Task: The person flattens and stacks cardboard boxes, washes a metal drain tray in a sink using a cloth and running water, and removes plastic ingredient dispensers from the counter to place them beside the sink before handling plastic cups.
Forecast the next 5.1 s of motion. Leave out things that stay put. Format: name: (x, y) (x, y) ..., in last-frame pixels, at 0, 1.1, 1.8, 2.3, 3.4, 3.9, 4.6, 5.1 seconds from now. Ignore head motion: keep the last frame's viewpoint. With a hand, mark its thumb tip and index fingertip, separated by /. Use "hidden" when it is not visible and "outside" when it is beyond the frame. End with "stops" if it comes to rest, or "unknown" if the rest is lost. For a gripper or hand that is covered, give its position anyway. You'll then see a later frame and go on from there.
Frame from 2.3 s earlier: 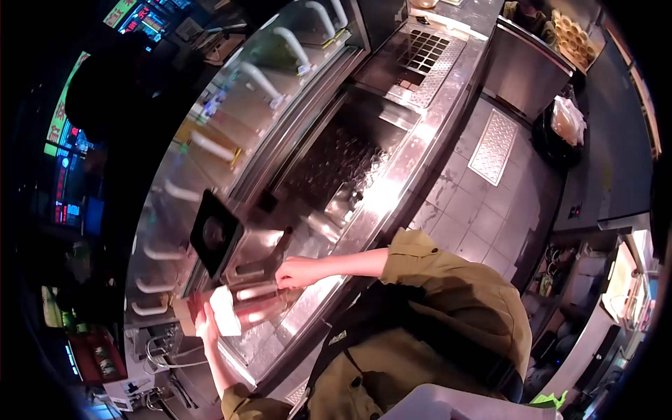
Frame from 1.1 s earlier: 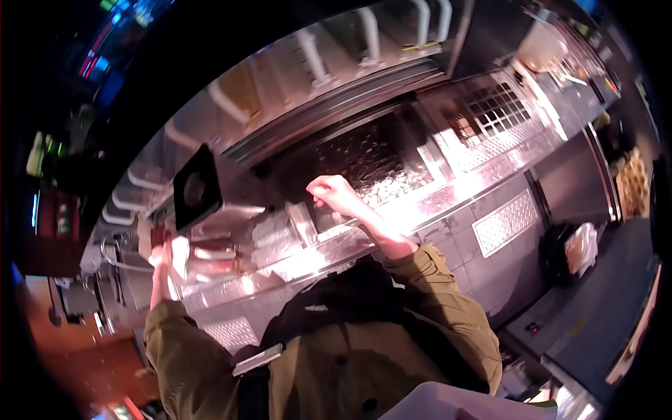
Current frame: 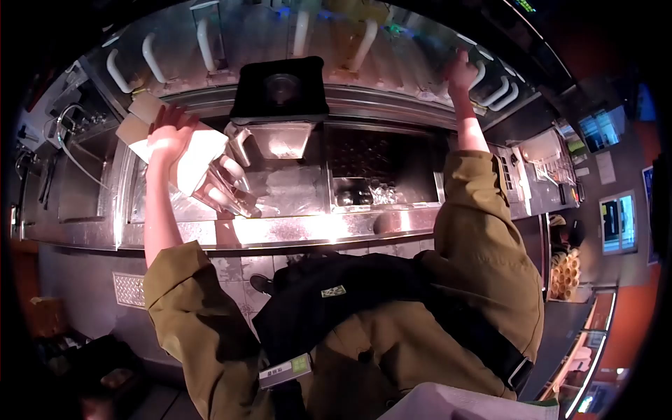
clear dispenser with white lid and red liquid: (189, 174) (187, 174) (185, 182) (174, 181) (169, 186) (80, 269) (32, 284) hidden
clear dispenser with white lid: (206, 151) (203, 149) (200, 152) (193, 150) (177, 144) (67, 242) hidden hidden
left hand: (194, 117)/(183, 105) (195, 118)/(183, 107) (192, 119)/(180, 107) (191, 122)/(179, 107) (127, 156)/(142, 156) (67, 310)/(72, 303) unknown
right hand: (459, 48)/(449, 65) (432, 61)/(449, 68) (377, 29)/(371, 49) (368, 19)/(360, 36) (234, 188)/(235, 171) (85, 203)/(87, 208) unknown

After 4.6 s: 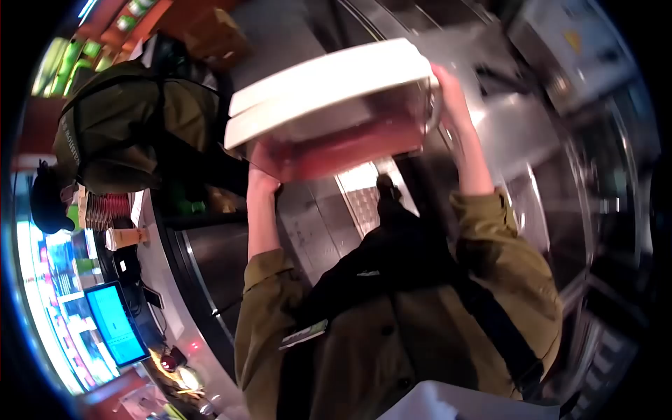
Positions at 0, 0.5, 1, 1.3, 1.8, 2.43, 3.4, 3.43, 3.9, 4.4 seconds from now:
clear dispenser with white lid and red liquid: (334, 124) (237, 20) outside outside outside outside outside outside hidden hidden
clear dispenser with white lid: (323, 76) outside outside outside outside outside outside outside hidden hidden
left hand: (264, 130)/(275, 130) (199, 41)/(204, 40) outside outside outside outside outside outside unknown
right hand: (431, 65)/(418, 67) outside outside outside outside outside outside outside unknown

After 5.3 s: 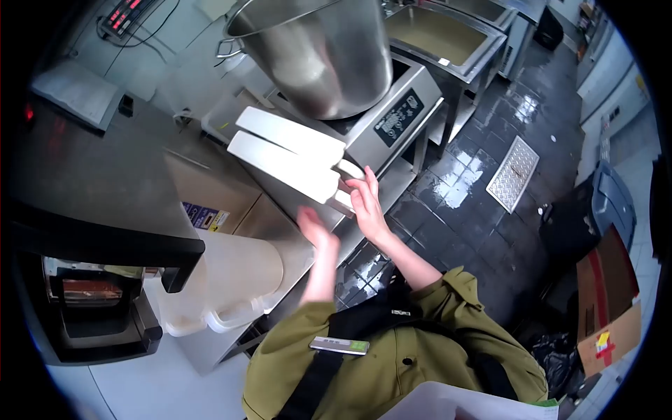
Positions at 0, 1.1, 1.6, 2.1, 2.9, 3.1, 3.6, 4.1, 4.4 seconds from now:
left hand: (300, 210)/(304, 207) outside outside outside unknown
right hand: (352, 193)/(352, 184) outside unknown

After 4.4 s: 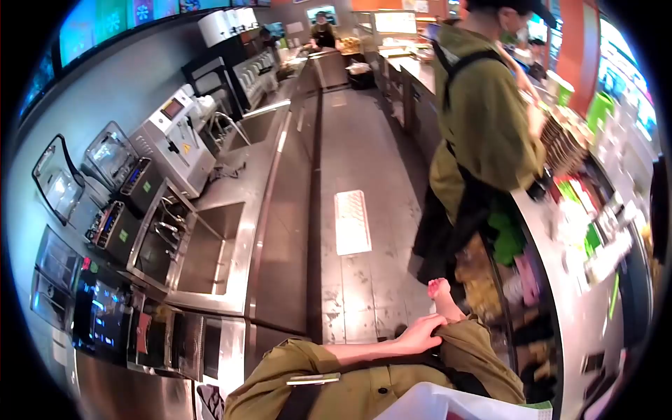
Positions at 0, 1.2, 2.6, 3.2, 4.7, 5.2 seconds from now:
dark gray cloth: (227, 171) (227, 171) (284, 120) (283, 98) stops
cardboard milk box with green label: hidden hidden (356, 86) (356, 86) (342, 77) (329, 106)
left hand: (438, 339)/(444, 325) (256, 137)/(253, 137) (286, 113)/(283, 112) (285, 91)/(282, 94) (338, 76)/(337, 78) (370, 92)/(371, 95)
right hand: (437, 279)/(435, 279) (375, 164)/(374, 164) (360, 119)/(360, 121) (354, 99)/(356, 100) (351, 77)/(352, 77) (329, 97)/(329, 99)

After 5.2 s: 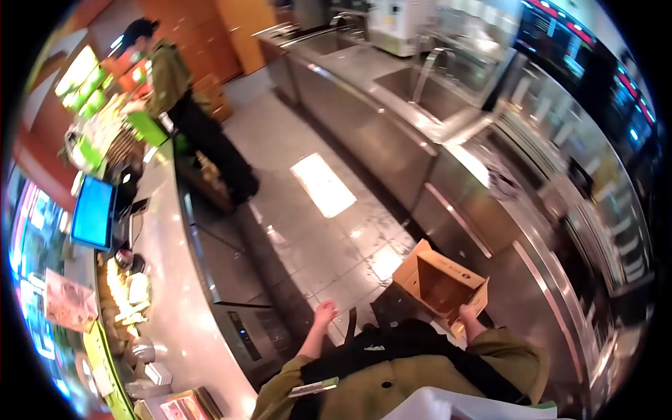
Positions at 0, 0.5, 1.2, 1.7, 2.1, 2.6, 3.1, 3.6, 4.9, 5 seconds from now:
cardboard milk box with green label: (441, 283) (332, 172) (263, 73) (239, 54) (228, 46) (243, 37) (266, 13) outside outside outside
left hand: (332, 303)/(333, 302) (263, 258)/(261, 259) (234, 109)/(236, 111) (222, 107)/(222, 108) (217, 78)/(218, 79) (223, 68)/(224, 67) (248, 36)/(248, 37) (286, 4)/(289, 5) outside outside
right hand: (460, 307)/(461, 309) (354, 181)/(355, 183) (274, 78)/(275, 80) (248, 54)/(248, 56) (238, 44)/(238, 46) (245, 37)/(245, 38) (263, 18)/(264, 18) (289, 5)/(290, 5) outside outside

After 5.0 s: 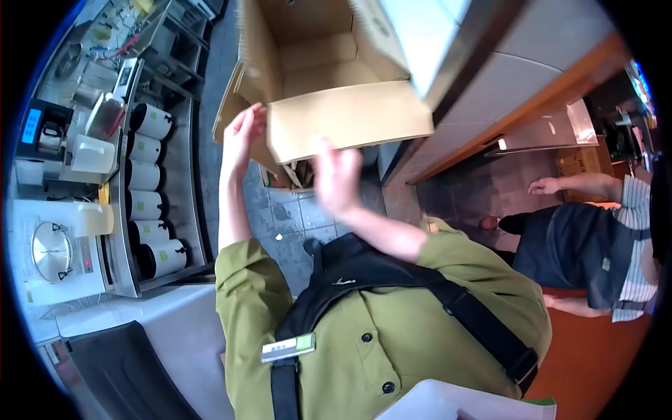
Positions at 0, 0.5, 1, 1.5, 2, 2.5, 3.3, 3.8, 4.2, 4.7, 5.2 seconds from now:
cardboard milk box with green label: (326, 73) (287, 1) outside outside outside outside outside outside outside (303, 260) hidden
cardboard box with red tape: hidden hidden outside outside outside outside outside outside outside (224, 27) (310, 35)
left hand: (247, 113)/(254, 109) (216, 92)/(230, 101) (270, 7)/(270, 2) outside (250, 44)/(247, 50) outside outside outside outside (168, 72)/(158, 63) (311, 108)/(319, 92)
right hand: (313, 145)/(308, 170) (265, 45)/(289, 34) outside outside outside unknown

